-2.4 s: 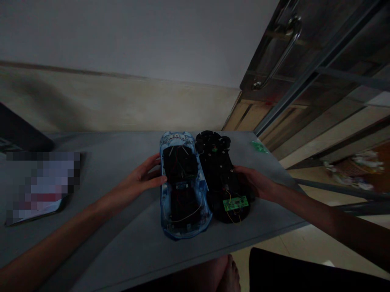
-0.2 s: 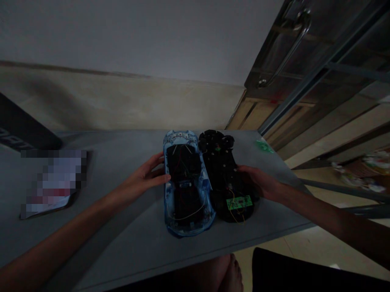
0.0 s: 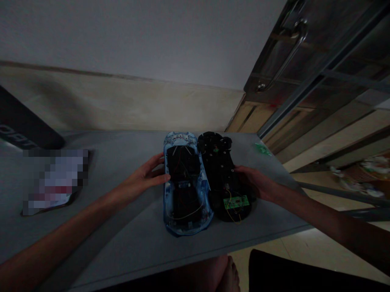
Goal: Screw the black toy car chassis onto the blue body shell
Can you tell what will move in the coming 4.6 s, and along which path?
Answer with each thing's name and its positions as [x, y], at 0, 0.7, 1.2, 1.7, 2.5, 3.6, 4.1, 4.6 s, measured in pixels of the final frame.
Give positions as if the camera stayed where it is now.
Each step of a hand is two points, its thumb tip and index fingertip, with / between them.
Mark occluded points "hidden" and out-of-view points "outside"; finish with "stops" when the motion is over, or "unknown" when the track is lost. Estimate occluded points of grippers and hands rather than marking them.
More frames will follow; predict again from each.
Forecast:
black toy car chassis: [222, 176] [228, 171] [234, 167] [240, 149] [186, 187] [186, 184] [183, 186] [183, 186]

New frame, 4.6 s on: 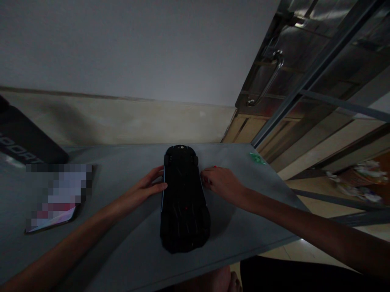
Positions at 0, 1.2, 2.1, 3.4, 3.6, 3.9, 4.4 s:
right hand: [209, 181]/[205, 186] [196, 185]/[201, 184] [234, 171]/[229, 174] [168, 183]/[170, 185] [166, 183]/[167, 185] [166, 184]/[169, 187] [178, 165]/[178, 167]

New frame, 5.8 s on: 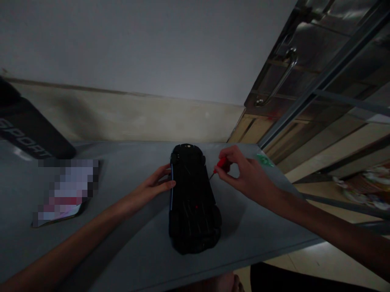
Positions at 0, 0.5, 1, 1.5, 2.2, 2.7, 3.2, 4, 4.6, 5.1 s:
small red screwdriver: [219, 166] [218, 167] [217, 169] [218, 169] [218, 168] [221, 169] [221, 169] [207, 165] [190, 174] [189, 174]
left hand: [176, 182]/[177, 165] [177, 181]/[177, 164] [177, 180]/[177, 165] [178, 181]/[177, 164] [178, 181]/[177, 165] [178, 184]/[178, 166] [181, 194]/[182, 166] stops
right hand: [216, 168]/[219, 161] [211, 166]/[214, 168] [213, 165]/[208, 166] [212, 163]/[211, 166] [212, 169]/[205, 163] [211, 167]/[210, 167] [214, 165]/[212, 168] [201, 162]/[201, 170] [179, 175]/[183, 181] [179, 176]/[182, 182]

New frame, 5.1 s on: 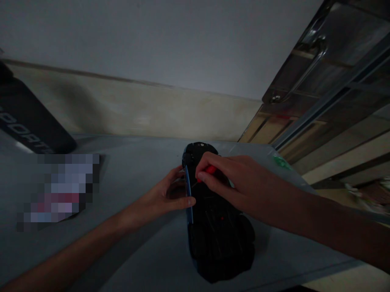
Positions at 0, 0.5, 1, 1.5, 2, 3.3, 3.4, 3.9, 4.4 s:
right hand: [195, 176]/[198, 183] [199, 173]/[199, 179] [192, 171]/[190, 174] [192, 170]/[187, 168] [190, 170]/[185, 165] [190, 174]/[188, 169] [192, 177]/[186, 169] [194, 182]/[177, 170] [194, 180]/[176, 169]

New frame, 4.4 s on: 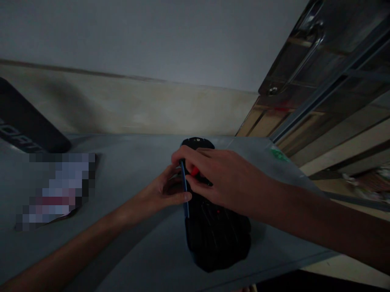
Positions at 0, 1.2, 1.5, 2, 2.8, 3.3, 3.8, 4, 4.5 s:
small red screwdriver: [194, 172] [202, 173] [204, 174] [248, 170] [238, 175] stops
left hand: [195, 194]/[194, 163] [195, 193]/[193, 165] [192, 193]/[191, 164] [189, 194]/[188, 162] [189, 188]/[193, 164] [170, 166]/[175, 162] [175, 174]/[177, 173] stops
right hand: [189, 175]/[170, 165] [189, 169]/[182, 165] [185, 170]/[180, 166] [226, 149]/[240, 167] [230, 158]/[225, 157] [232, 158]/[225, 158] [230, 160]/[225, 160] stops

